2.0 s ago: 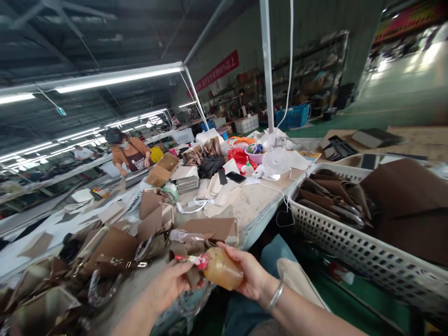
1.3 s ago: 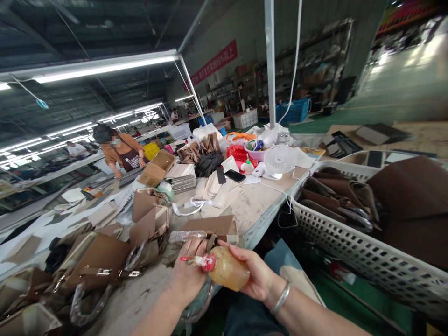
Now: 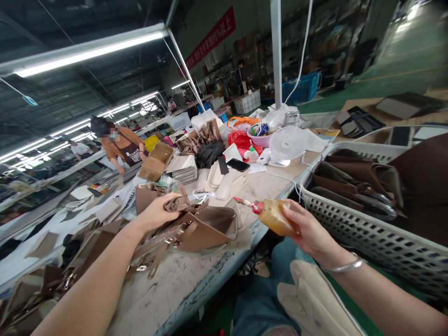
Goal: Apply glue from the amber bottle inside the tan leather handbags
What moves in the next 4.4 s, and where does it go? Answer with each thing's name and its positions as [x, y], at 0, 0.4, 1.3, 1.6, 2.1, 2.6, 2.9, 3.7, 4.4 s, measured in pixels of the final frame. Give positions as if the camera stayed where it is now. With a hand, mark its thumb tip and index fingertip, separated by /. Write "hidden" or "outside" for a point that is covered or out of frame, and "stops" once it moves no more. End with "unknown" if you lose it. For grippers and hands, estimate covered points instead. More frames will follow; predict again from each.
amber glue bottle with red nozzle: [275, 217] [256, 205] [247, 187] [249, 187] [249, 191] [252, 198] [251, 194] [254, 202] [259, 218]
tan leather handbag: [199, 227] [205, 219] [215, 211] stops
left hand: [181, 213]/[185, 205] [196, 196]/[196, 191] [214, 187]/[214, 184] [217, 188]/[218, 185] [217, 190]/[218, 188] [219, 190]/[220, 188] stops
right hand: [282, 209]/[280, 204] [261, 208]/[259, 201] [255, 191]/[251, 191] [257, 192]/[252, 192] [258, 196]/[252, 194] [258, 202]/[254, 200] [258, 199]/[254, 195] [261, 205]/[257, 200] [266, 220]/[262, 216]

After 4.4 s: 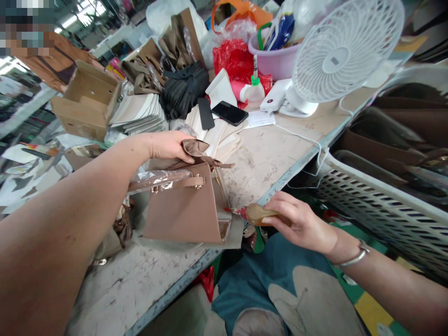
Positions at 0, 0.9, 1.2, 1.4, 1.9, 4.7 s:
amber glue bottle with red nozzle: [258, 215] [254, 210] [250, 210] [249, 220] [250, 225] [255, 196]
right hand: [268, 218]/[264, 213] [268, 220]/[262, 218] [264, 220]/[254, 221] [264, 225]/[250, 225] [263, 232]/[255, 232] [261, 199]/[257, 194]

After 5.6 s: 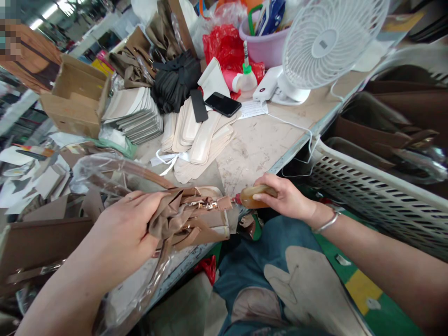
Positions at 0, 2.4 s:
amber glue bottle with red nozzle: [255, 197] [228, 175]
right hand: [256, 196]/[256, 191] [231, 177]/[226, 175]

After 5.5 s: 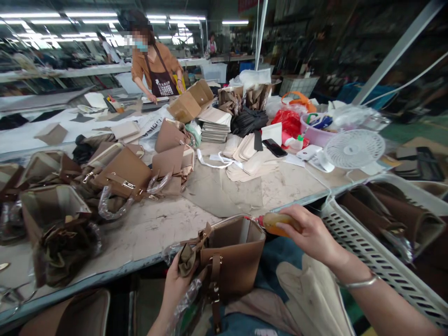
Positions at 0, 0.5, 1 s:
amber glue bottle with red nozzle: [278, 223] [270, 217] [270, 216]
left hand: [200, 260]/[193, 249] [204, 258]/[196, 247] [211, 258]/[202, 247]
right hand: [281, 222]/[278, 216] [271, 216]/[268, 212] [272, 213]/[268, 213]

